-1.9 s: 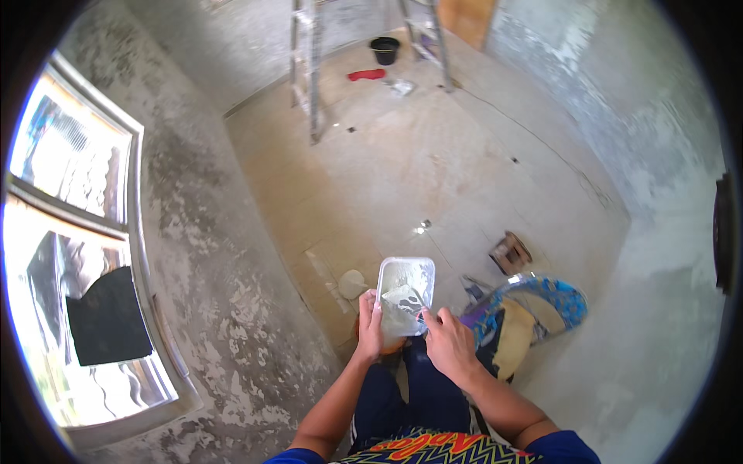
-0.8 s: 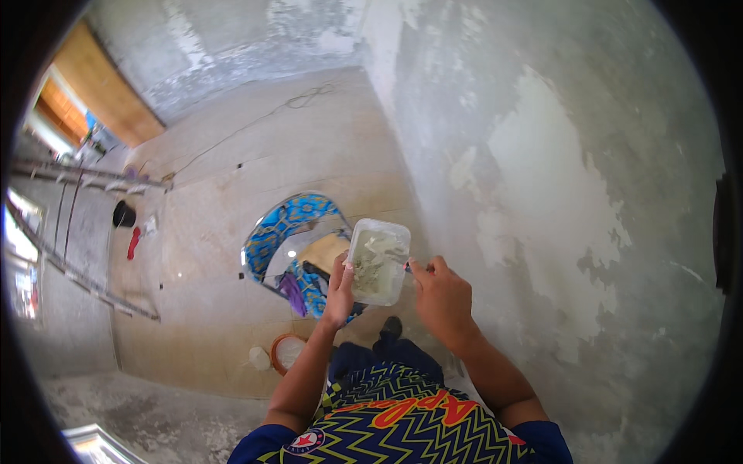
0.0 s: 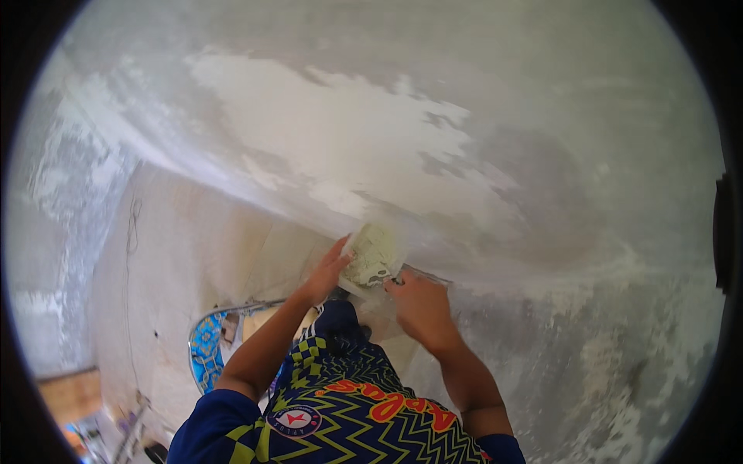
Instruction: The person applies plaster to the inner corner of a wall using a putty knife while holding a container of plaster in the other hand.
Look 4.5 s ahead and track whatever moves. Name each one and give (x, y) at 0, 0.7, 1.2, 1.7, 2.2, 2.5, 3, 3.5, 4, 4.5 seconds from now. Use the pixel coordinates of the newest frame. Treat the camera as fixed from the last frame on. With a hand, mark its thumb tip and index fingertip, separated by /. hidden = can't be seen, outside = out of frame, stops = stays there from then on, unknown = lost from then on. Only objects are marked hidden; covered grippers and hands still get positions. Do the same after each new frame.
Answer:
clear plastic plaster container: (373, 256) (443, 312) (438, 293) (422, 309) (403, 293) (400, 276) (416, 269) (428, 273) stops
putty knife with black and red handle: (390, 278) (456, 327) (433, 327) (412, 320) (400, 309) (395, 294) (405, 286) (424, 294) (418, 284) (424, 287)
left hand: (351, 253)/(354, 236) (429, 300)/(435, 291) (434, 279)/(439, 271) (411, 297)/(417, 292) (389, 278)/(400, 273) (391, 258)/(402, 256) (411, 255)/(420, 251) (425, 262)/(432, 257) stops
right hand: (405, 298)/(390, 286) (443, 348)/(454, 328) (425, 341)/(433, 328) (399, 331)/(410, 323) (386, 323)/(395, 312) (391, 312)/(395, 299) (396, 294)/(402, 289) (418, 302)/(426, 297) (407, 294)/(416, 284) (420, 293)/(418, 289)

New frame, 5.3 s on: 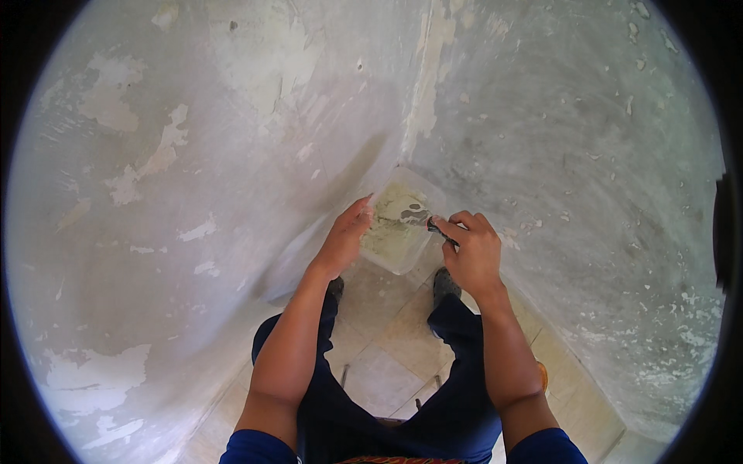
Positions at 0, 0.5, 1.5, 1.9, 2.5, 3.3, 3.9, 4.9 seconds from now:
clear plastic plaster container: (401, 219) (400, 231) (400, 219) (401, 219) (386, 212) (390, 211) (380, 209) (381, 202)
putty knife with black and red handle: (432, 224) (419, 232) (434, 247) (427, 250) (414, 244) (413, 249) (394, 258) (432, 222)
left hand: (369, 212)/(376, 197) (379, 218)/(381, 207) (366, 206)/(366, 192) (376, 209)/(379, 190) (353, 204)/(357, 188) (359, 203)/(364, 184) (345, 204)/(351, 190) (355, 201)/(351, 183)
right hand: (453, 243)/(439, 222) (443, 251)/(425, 230) (454, 268)/(439, 251) (443, 269)/(433, 257) (434, 267)/(419, 252) (434, 271)/(416, 256) (402, 289)/(397, 265) (444, 245)/(439, 230)

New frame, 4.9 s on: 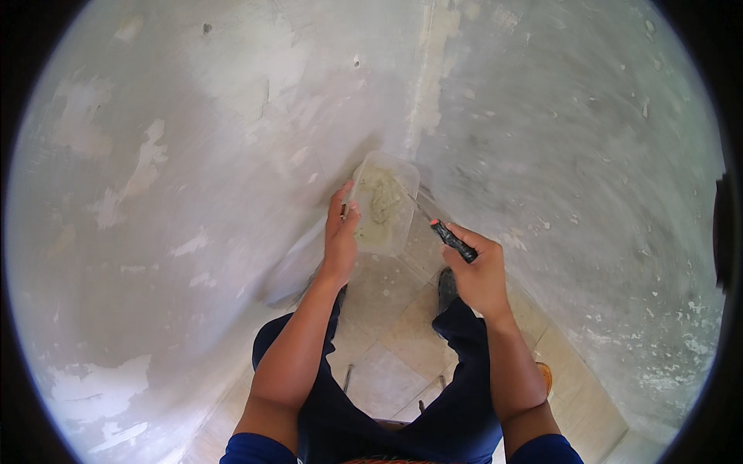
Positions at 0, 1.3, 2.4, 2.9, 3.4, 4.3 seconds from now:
clear plastic plaster container: (382, 204) (412, 211) (374, 208) (374, 210) (388, 216) (379, 209)
putty knife with black and red handle: (435, 225) (423, 217) (396, 245) (390, 269) (385, 266) (400, 244)
left hand: (355, 203)/(351, 184) (389, 220)/(388, 193) (347, 208)/(348, 185) (350, 205)/(348, 182) (369, 215)/(367, 190) (348, 204)/(354, 188)
right hand: (448, 249)/(443, 234) (431, 239)/(430, 210) (412, 266)/(408, 246) (394, 279)/(390, 286) (395, 271)/(382, 279) (411, 265)/(417, 247)

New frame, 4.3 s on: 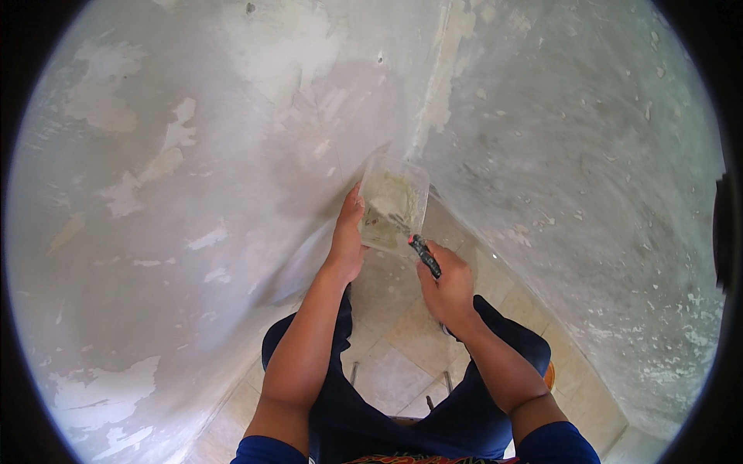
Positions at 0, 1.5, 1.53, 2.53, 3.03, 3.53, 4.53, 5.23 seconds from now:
clear plastic plaster container: (391, 205) (418, 217) (421, 219) (412, 212) (404, 205) (403, 212) (395, 207) (402, 198)
putty knife with black and red handle: (413, 240) (442, 224) (444, 223) (416, 256) (433, 238) (434, 234) (413, 261) (419, 245)
left hand: (361, 200)/(366, 184) (399, 217)/(395, 192) (404, 220)/(401, 194) (383, 205)/(383, 192) (374, 196)/(378, 185) (382, 207)/(378, 188) (370, 199)/(364, 190) (371, 198)/(371, 182)
right hand: (424, 261)/(429, 242) (447, 246)/(449, 228) (448, 245)/(450, 226) (428, 264)/(415, 266) (440, 262)/(442, 241) (443, 261)/(445, 232) (417, 273)/(415, 267) (427, 258)/(413, 256)

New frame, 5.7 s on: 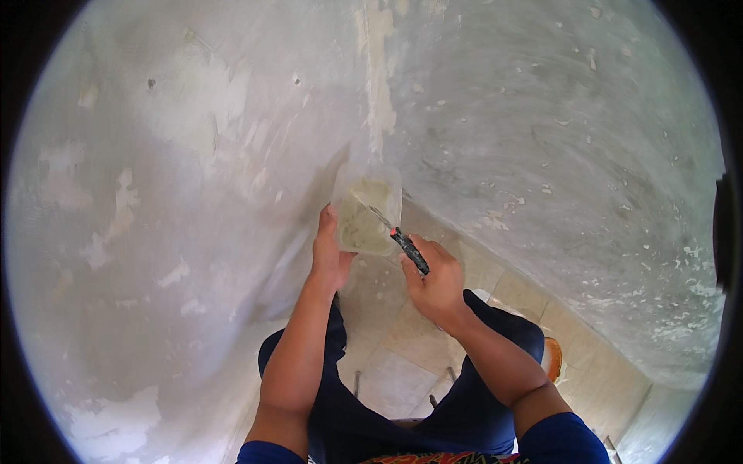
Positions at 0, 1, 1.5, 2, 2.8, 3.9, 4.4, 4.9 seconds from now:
putty knife with black and red handle: (395, 233) (391, 248) (389, 241) (403, 233) (370, 264) (390, 228) (375, 257) (388, 246)
left hand: (332, 209)/(344, 200) (342, 217)/(342, 201) (358, 217)/(357, 198) (362, 216)/(357, 197) (340, 218)/(337, 199) (333, 214)/(333, 205) (343, 219)/(342, 201) (348, 220)/(344, 199)
right hand: (406, 259)/(408, 240) (409, 268)/(401, 248) (407, 263)/(397, 240) (419, 255)/(413, 235) (384, 269)/(374, 279) (404, 254)/(406, 235) (393, 282)/(384, 253) (406, 271)/(399, 246)

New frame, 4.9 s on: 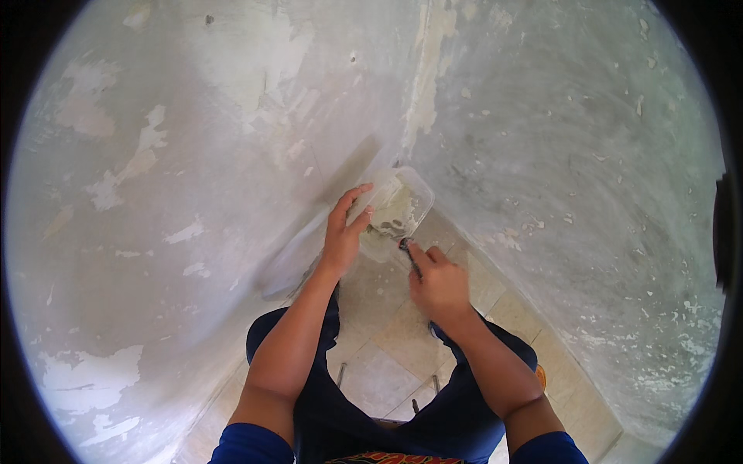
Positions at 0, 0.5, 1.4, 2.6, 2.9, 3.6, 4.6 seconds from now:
clear plastic plaster container: (395, 215) (379, 213) (377, 207) (398, 215) (403, 215) (388, 211) (369, 210)
putty knife with black and red handle: (405, 244) (379, 261) (391, 243) (397, 242) (381, 255) (422, 230) (382, 266)
left hand: (370, 210)/(369, 188) (354, 205)/(352, 190) (348, 203)/(351, 190) (369, 214)/(373, 188) (375, 216)/(379, 190) (362, 205)/(362, 188) (343, 202)/(344, 191)
right hand: (418, 271)/(415, 246) (389, 272)/(380, 276) (405, 271)/(406, 250) (405, 278)/(408, 241) (382, 295)/(380, 262) (434, 262)/(430, 238) (393, 276)/(386, 284)

